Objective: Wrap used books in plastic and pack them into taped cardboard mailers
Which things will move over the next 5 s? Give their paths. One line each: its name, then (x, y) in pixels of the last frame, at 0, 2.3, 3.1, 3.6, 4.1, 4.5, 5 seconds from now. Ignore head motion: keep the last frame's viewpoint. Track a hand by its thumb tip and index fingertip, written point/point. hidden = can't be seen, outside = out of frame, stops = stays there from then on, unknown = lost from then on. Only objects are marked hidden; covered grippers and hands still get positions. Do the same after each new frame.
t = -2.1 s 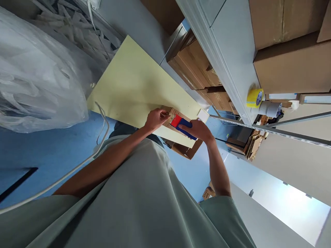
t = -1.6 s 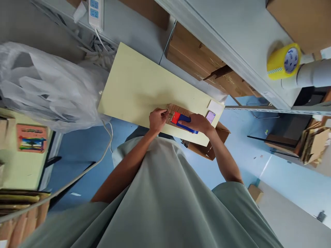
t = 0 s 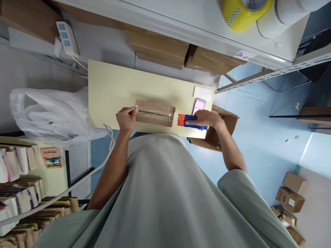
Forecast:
small cardboard mailer box: (155, 113) (121, 102) (118, 105) (118, 106) (118, 105) (116, 110) (117, 111)
orange and blue tape dispenser: (190, 121) (154, 122) (160, 124) (157, 118) (155, 120) (154, 123) (159, 110)
left hand: (136, 109)/(138, 109) (110, 114)/(108, 109) (142, 103)/(145, 96) (143, 105)/(145, 95) (143, 105)/(146, 96) (139, 109)/(144, 101) (140, 112)/(142, 105)
right hand: (185, 124)/(195, 126) (146, 124)/(157, 120) (153, 132)/(161, 123) (151, 125)/(158, 115) unknown

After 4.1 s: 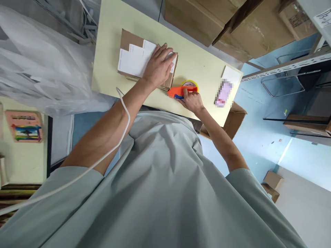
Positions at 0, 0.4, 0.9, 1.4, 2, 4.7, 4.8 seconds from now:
small cardboard mailer box: (146, 60) (141, 69) (138, 73) (142, 72) (144, 67) (139, 64) (138, 63)
orange and blue tape dispenser: (177, 96) (174, 99) (182, 86) (183, 68) (167, 90) (183, 75) (183, 75)
left hand: (175, 68)/(181, 57) (168, 73)/(173, 67) (167, 79)/(169, 72) (167, 81)/(172, 78) (165, 66)/(161, 54) (169, 82)/(171, 74) (168, 82)/(171, 74)

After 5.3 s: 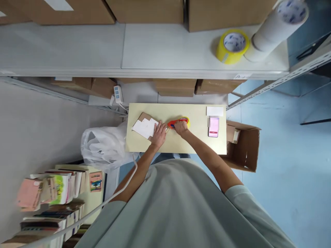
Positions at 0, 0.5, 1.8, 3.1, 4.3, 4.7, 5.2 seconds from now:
small cardboard mailer box: (147, 127) (149, 127) (153, 129) (171, 135) (180, 124) stops
orange and blue tape dispenser: (178, 124) (182, 118) (169, 56) stops
left hand: (166, 133)/(168, 126) (167, 134)/(168, 124) (133, 131)/(135, 126) (156, 133)/(158, 133) (189, 119)/(187, 114) (204, 117)/(203, 112) (207, 118)/(205, 109)
right hand: (176, 126)/(177, 126) (175, 123)/(181, 120) (160, 150)/(161, 150) (183, 133)/(183, 138) (216, 117)/(215, 117) (218, 114)/(219, 113) (219, 113)/(218, 113)

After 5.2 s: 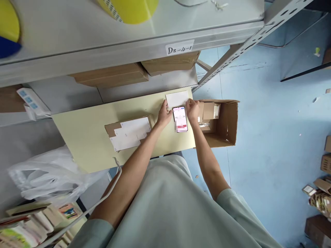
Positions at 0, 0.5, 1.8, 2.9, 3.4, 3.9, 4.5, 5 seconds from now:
white shipping label: (177, 99) (176, 98) (185, 96) (204, 107) (188, 132) (124, 176) (36, 212) outside
left hand: (173, 110)/(168, 97) (172, 108)/(166, 97) (177, 97)/(180, 94) (184, 106)/(187, 96) (167, 137)/(169, 136) (117, 188)/(123, 182) (41, 229)/(57, 219) (17, 239)/(35, 231)
right hand: (186, 99)/(186, 99) (187, 97)/(186, 102) (193, 95)/(190, 98) (214, 109)/(207, 111) (203, 131)/(198, 135) (152, 159)/(156, 159) (71, 189)/(98, 172) outside/(12, 243)

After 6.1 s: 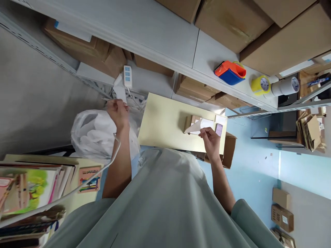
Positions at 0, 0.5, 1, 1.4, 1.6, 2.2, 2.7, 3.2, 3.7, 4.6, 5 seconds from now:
white shipping label: (197, 127) (200, 126) (209, 128) (212, 132) (210, 130) (208, 130) (201, 127) stops
left hand: (121, 100)/(120, 101) (161, 103)/(152, 95) (211, 131)/(203, 130) (210, 130)/(202, 131) (207, 129)/(200, 129) (206, 129)/(199, 132) (196, 124)/(193, 125) (192, 124)/(191, 125) (194, 123)/(191, 124) (204, 130)/(198, 121) (200, 133)/(195, 122)
right hand: (202, 129)/(200, 133) (206, 129)/(204, 132) (210, 134)/(207, 137) (217, 136)/(212, 138) (222, 133)/(217, 135) (218, 133)/(214, 135) (211, 125)/(208, 130) (208, 126)/(206, 129) (207, 127)/(205, 129) (200, 134)/(204, 125) (197, 133)/(198, 120)

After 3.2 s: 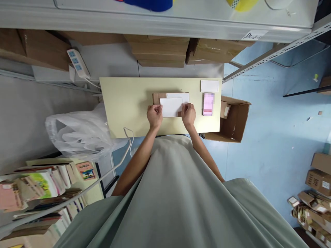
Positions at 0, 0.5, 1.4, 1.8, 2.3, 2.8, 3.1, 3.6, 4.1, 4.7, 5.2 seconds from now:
small cardboard mailer box: (171, 104) (171, 104) (171, 104) (171, 104) (169, 105) (173, 122) (188, 135) (205, 143) (228, 139) (221, 114) (222, 107)
left hand: (161, 105)/(160, 107) (161, 104)/(158, 106) (176, 111)/(169, 99) (174, 114)/(167, 101) (175, 112)/(166, 101) (172, 135)/(159, 129) (178, 147)/(174, 142) (202, 148)/(199, 144) (231, 136)/(229, 132) (233, 117)/(232, 110) (221, 139)/(220, 134)
right hand: (184, 103)/(183, 108) (183, 104)/(183, 107) (173, 116)/(179, 102) (171, 115)/(168, 98) (178, 121)/(177, 107) (185, 139)/(188, 126) (200, 151)/(203, 140) (221, 151)/(221, 144) (241, 147)/(237, 145) (230, 123)/(226, 123) (232, 133)/(228, 133)

